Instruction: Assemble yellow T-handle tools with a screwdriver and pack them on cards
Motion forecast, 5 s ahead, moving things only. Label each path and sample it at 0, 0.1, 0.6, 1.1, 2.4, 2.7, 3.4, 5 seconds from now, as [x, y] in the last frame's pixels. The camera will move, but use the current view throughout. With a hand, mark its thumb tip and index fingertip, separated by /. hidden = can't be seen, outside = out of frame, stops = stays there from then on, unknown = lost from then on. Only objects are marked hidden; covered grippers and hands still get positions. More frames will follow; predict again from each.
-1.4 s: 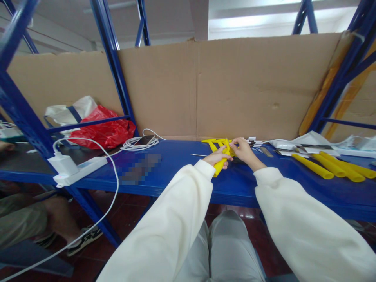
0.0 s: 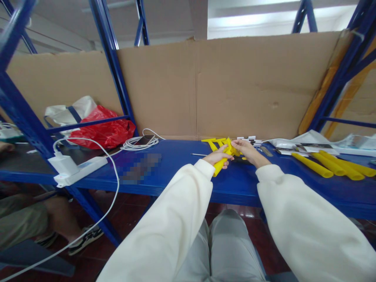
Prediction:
yellow T-handle scraper: [223, 159] [224, 159] [224, 159] [225, 159] [209, 155] stops
black and yellow screwdriver: [232, 158] [232, 158] [232, 158] [232, 158] [232, 157] [234, 149] [261, 142] [261, 139]
left hand: [232, 157]/[230, 144] [233, 158]/[230, 143] [236, 159]/[234, 144] [236, 159]/[233, 144] [216, 154]/[211, 141] stops
right hand: [227, 142]/[230, 145] [227, 143]/[232, 145] [228, 143]/[232, 146] [229, 142]/[233, 146] [243, 162]/[246, 157] [240, 149]/[247, 149] [281, 131]/[283, 134] [285, 132]/[285, 133]

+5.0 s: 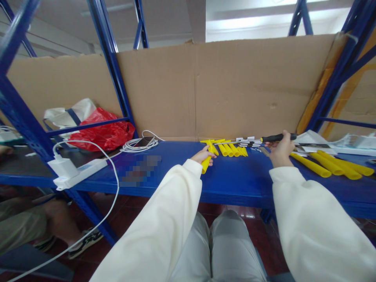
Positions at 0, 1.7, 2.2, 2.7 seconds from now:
black and yellow screwdriver: [258, 140] [254, 139] [251, 135] [249, 138]
left hand: [215, 157]/[211, 144] [215, 155]/[209, 141] [213, 151]/[204, 138] [211, 151]/[203, 138]
right hand: [282, 133]/[283, 134] [284, 131]/[284, 136] [284, 133]/[277, 135] [279, 129]/[276, 138]

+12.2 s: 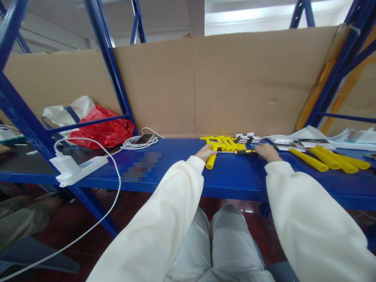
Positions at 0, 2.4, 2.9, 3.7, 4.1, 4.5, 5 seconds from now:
black and yellow screwdriver: [241, 152] [231, 152] stops
black and white packaging card: hidden hidden hidden [254, 135] [252, 127] [243, 126] [240, 129]
left hand: [218, 153]/[213, 142] [214, 148]/[211, 142] [214, 148]/[210, 142] [210, 148]/[208, 140] [213, 146]/[210, 139] [216, 144]/[214, 140] [218, 152]/[217, 151]
right hand: [253, 147]/[254, 149] [246, 135]/[253, 132] [245, 133]/[251, 134] [252, 135]/[258, 133] [258, 125]/[263, 122] [248, 126]/[258, 127] [243, 131]/[249, 132]

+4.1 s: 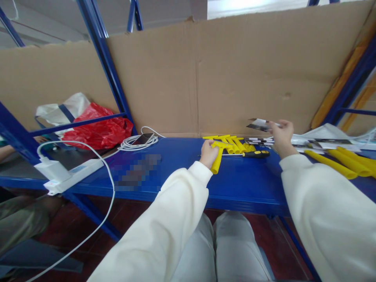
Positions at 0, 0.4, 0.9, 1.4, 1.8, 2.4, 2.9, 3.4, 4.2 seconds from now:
yellow T-handle scraper: [219, 155] [219, 155] [220, 160] [203, 144] [203, 143] [237, 157] [243, 156] [237, 157] [243, 157]
black and white packaging card: [262, 125] [253, 125] [250, 129] [239, 134] [230, 143] [227, 141] [232, 136] [223, 141] [228, 137]
left hand: [218, 148]/[215, 140] [222, 145]/[220, 140] [224, 153]/[223, 153] [202, 138]/[204, 137] [204, 136]/[204, 137] [220, 138]/[221, 140] [221, 131]/[222, 135] [220, 142]/[211, 134] [220, 141]/[214, 133]
right hand: [270, 124]/[276, 120] [258, 125]/[270, 125] [252, 130]/[260, 131] [244, 131]/[250, 135] [234, 137]/[242, 141] [231, 140]/[242, 143] [234, 136]/[246, 140] [230, 143]/[240, 140] [230, 150]/[230, 143]

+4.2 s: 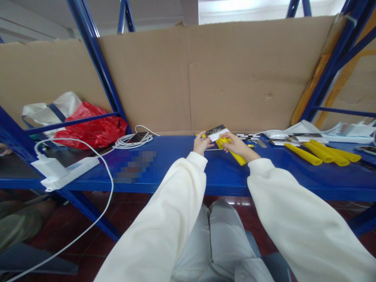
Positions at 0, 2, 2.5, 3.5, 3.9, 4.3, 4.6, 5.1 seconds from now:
yellow T-handle scraper: [230, 150] [300, 147] [302, 143] [308, 148] stops
black and white packaging card: [217, 133] [295, 137] stops
yellow T-handle scraper: [204, 137] [204, 137] [204, 137] [204, 137] [202, 139] [201, 139] [204, 140] [204, 128]
left hand: [211, 137]/[206, 130] [217, 141]/[216, 135] [215, 148]/[217, 143] [210, 150]/[210, 145] [207, 147]/[206, 139] [205, 148]/[204, 139] [203, 144]/[205, 140] [200, 135]/[200, 129]
right hand: [219, 145]/[219, 138] [291, 143]/[291, 143] [284, 128]/[283, 127] [232, 141]/[226, 141] [231, 141]/[226, 140] [231, 141]/[226, 140] [231, 141]/[226, 141] [230, 136]/[228, 136]

